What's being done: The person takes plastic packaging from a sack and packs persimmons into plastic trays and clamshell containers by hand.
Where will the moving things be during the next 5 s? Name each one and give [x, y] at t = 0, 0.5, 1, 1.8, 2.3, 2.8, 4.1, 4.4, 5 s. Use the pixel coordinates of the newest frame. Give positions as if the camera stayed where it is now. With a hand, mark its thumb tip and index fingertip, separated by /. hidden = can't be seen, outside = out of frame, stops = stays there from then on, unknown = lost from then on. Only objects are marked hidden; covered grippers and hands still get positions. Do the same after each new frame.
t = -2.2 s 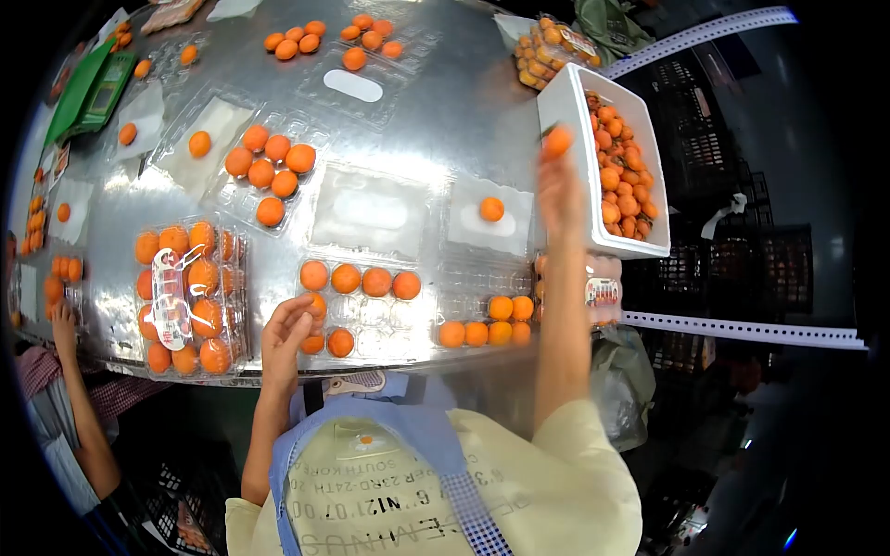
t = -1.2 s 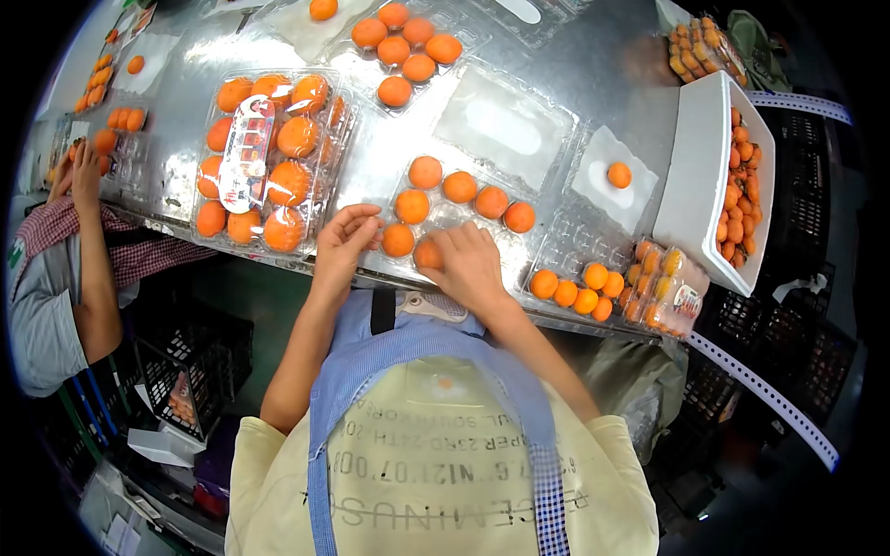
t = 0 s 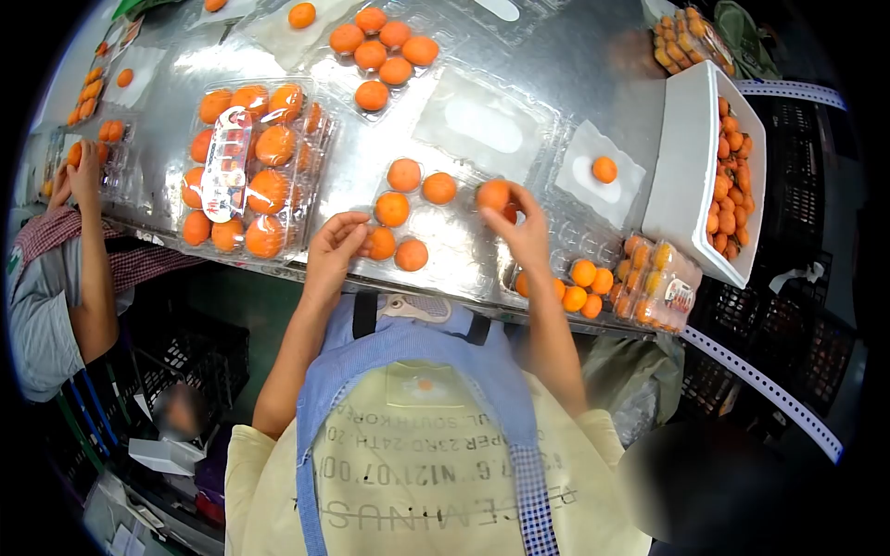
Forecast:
orange persimmon: [508, 214] [508, 214] [543, 206] hidden hidden hidden hidden hidden hidden
orange persimmon: [403, 175] [403, 175] [403, 175] [403, 175] [403, 175] [403, 175] [426, 213] [618, 171] hidden
left hand: [363, 227]/[367, 218] [367, 222]/[372, 213] [367, 223]/[372, 215] [387, 233]/[383, 216] [382, 231]/[378, 209] [383, 210]/[380, 188] [417, 234]/[415, 198] [399, 232]/[403, 208] [359, 219]/[361, 204]
right hand: [484, 212]/[500, 186] [595, 191]/[606, 164] [535, 216]/[548, 196] [450, 204]/[450, 177] [452, 207]/[456, 180] [732, 189]/[716, 159] [424, 243]/[427, 188] [615, 179]/[620, 158] [443, 222]/[444, 189]

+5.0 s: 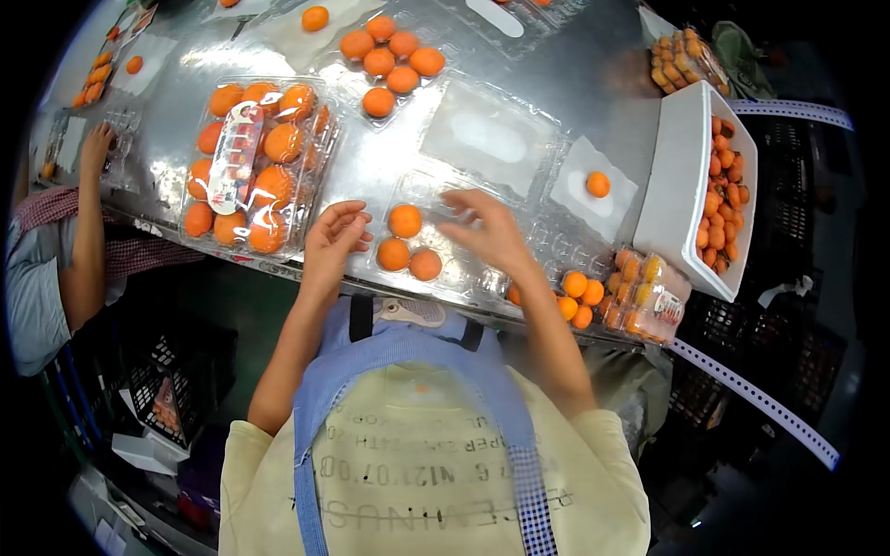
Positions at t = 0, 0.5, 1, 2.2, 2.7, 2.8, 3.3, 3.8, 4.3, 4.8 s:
orange persimmon: [426, 264] [426, 264] [426, 264] [426, 264] [423, 265] [423, 266] [645, 198] hidden hidden hidden
left hand: [362, 220]/[364, 207] [364, 224]/[366, 211] [416, 266]/[412, 208] [383, 237]/[379, 202] [369, 236]/[368, 215] [370, 236]/[370, 217] [384, 246]/[384, 228] [375, 248]/[377, 233] [383, 249]/[382, 232] [382, 255]/[384, 240]
right hand: [443, 228]/[445, 196] [413, 235]/[405, 203] [432, 247]/[424, 207] [738, 213]/[719, 191] [426, 281]/[417, 247] [425, 280]/[419, 246] [649, 211]/[644, 190] [395, 280]/[392, 244] [427, 242]/[429, 218] [405, 272]/[408, 239]

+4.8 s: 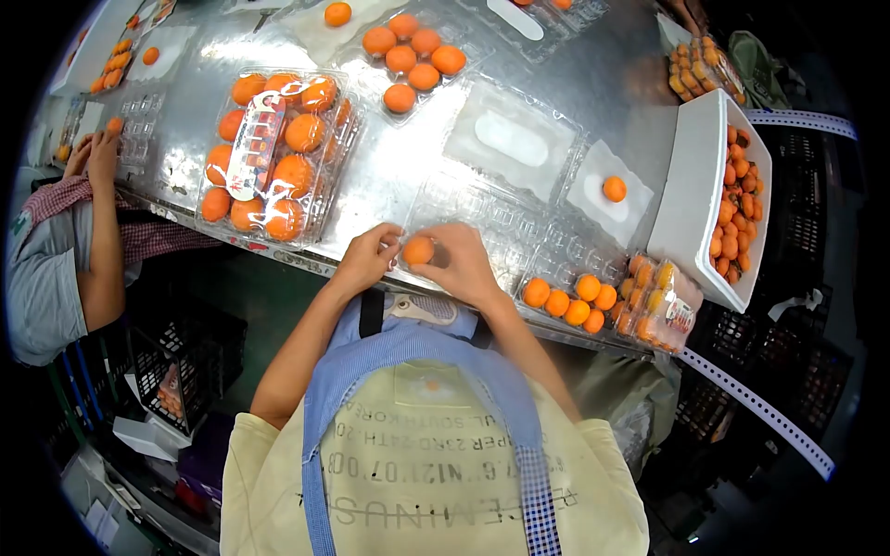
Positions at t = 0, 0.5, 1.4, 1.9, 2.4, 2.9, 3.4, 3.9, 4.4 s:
orange persimmon: [419, 250] [487, 221] [799, 331] hidden hidden hidden hidden hidden hidden
clear plastic clamshell with label: [491, 190] [491, 190] [479, 176] [506, 240] [595, 376] [588, 453] [636, 441] [632, 456] [634, 444]
green woven sack of plastic packaging: [633, 399] [633, 399] [633, 399] [633, 399] [633, 399] [633, 399] [633, 399] [615, 406] [618, 420]
left hand: [397, 249]/[401, 235] [410, 216]/[402, 202] [397, 185]/[393, 169] [409, 255]/[400, 232] [517, 355]/[559, 355] [541, 450]/[577, 451] [612, 461]/[631, 449] [627, 457]/[654, 445] [624, 442]/[659, 432]
right hand: [420, 267]/[424, 234] [508, 222]/[486, 209] [797, 338]/[808, 337] [734, 258]/[751, 254] [595, 406]/[591, 373] [580, 472]/[585, 452] [629, 439]/[642, 446] [595, 438]/[607, 444] [580, 466]/[579, 466]

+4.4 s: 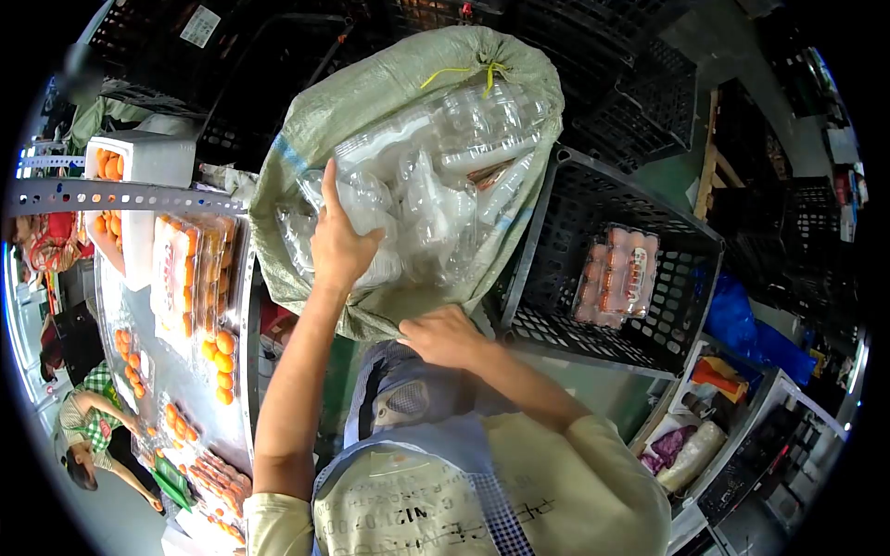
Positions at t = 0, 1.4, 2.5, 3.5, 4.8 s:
clear plastic clamshell of persimmons: [617, 277] [620, 278] [229, 439] [206, 442] [203, 440]
green woven sack of plastic packaging: [410, 181] [383, 165] stops
left hand: [374, 233]/[326, 163] [402, 184]/[350, 131] [223, 472]/[219, 444] [237, 464]/[236, 455] [232, 461]/[231, 455]
right hand: [403, 344]/[415, 334] [644, 280]/[639, 283] [245, 440]/[240, 419] [208, 456]/[197, 447] [222, 473]/[215, 472]

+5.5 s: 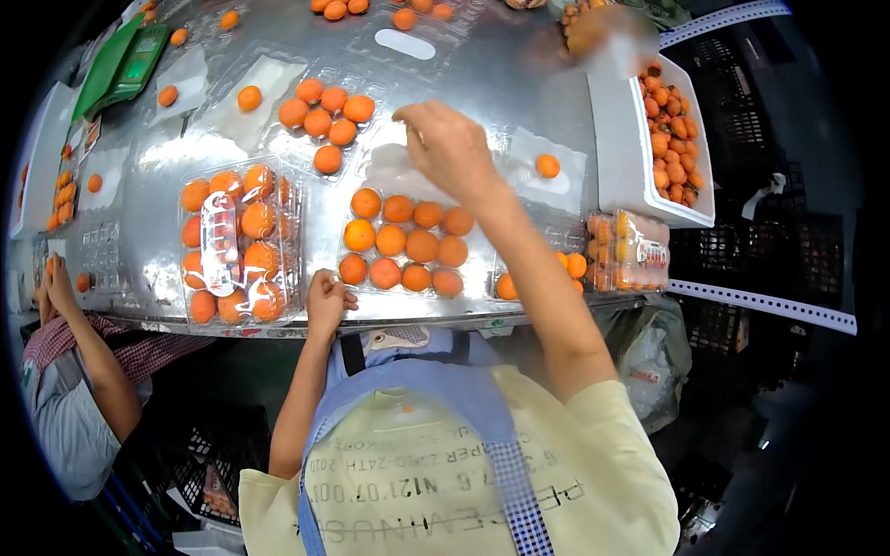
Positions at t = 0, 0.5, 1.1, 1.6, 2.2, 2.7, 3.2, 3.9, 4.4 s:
yellow-orange persimmon: [359, 235] [359, 235] [359, 235] [359, 235] [389, 251] [408, 265] [409, 268] [658, 166] hidden
left hand: [340, 283]/[337, 282] [358, 311]/[353, 314] [361, 309]/[347, 308] [344, 299]/[344, 294] [368, 266]/[363, 248] [387, 268]/[396, 244] [386, 275]/[397, 250] [386, 262]/[397, 254] [353, 267]/[353, 258]
right hand: [411, 133]/[402, 121] [410, 109]/[402, 102] [405, 114]/[403, 111] [382, 233]/[369, 210] [385, 278]/[383, 231] [408, 272]/[403, 239] [403, 281]/[400, 251] [650, 168]/[656, 163] [536, 194]/[542, 177]

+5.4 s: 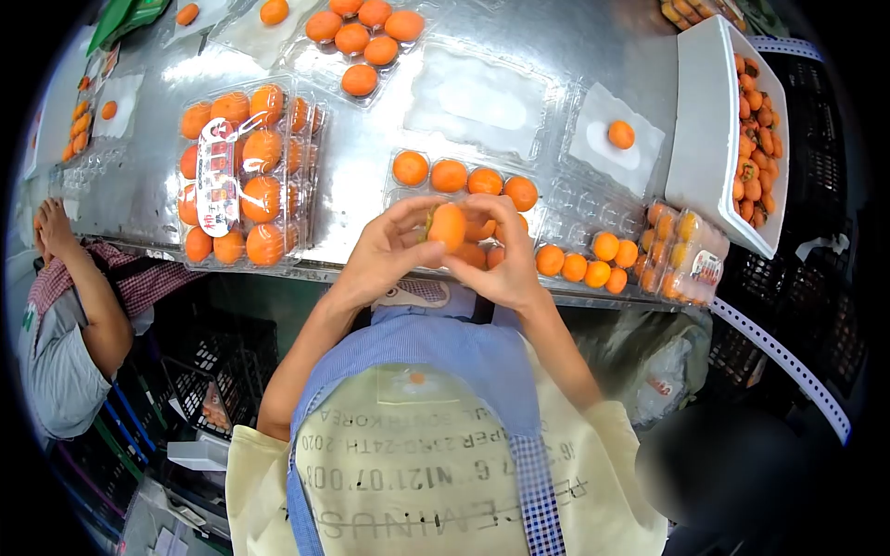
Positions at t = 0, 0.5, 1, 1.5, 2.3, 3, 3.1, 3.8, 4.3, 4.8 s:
orange persimmon with green calyx: [446, 228] [434, 230] [436, 234] [517, 218] [591, 241] [589, 240] [589, 239] hidden hidden [594, 240]
left hand: [444, 246]/[443, 200] [413, 230]/[440, 209] [402, 210]/[446, 224] [422, 221]/[437, 219] [425, 229]/[436, 224] [417, 229]/[426, 221] [416, 228]/[425, 221] [385, 207]/[382, 206] [376, 205]/[373, 206] [377, 206]/[373, 205]
right hand: [446, 258]/[469, 200] [455, 237]/[458, 204] [440, 256]/[447, 205] [546, 218]/[516, 198] [593, 257]/[607, 230] [596, 255]/[599, 228] [597, 255]/[601, 227] [533, 220]/[546, 195] [511, 208]/[527, 183] [512, 215]/[527, 186]

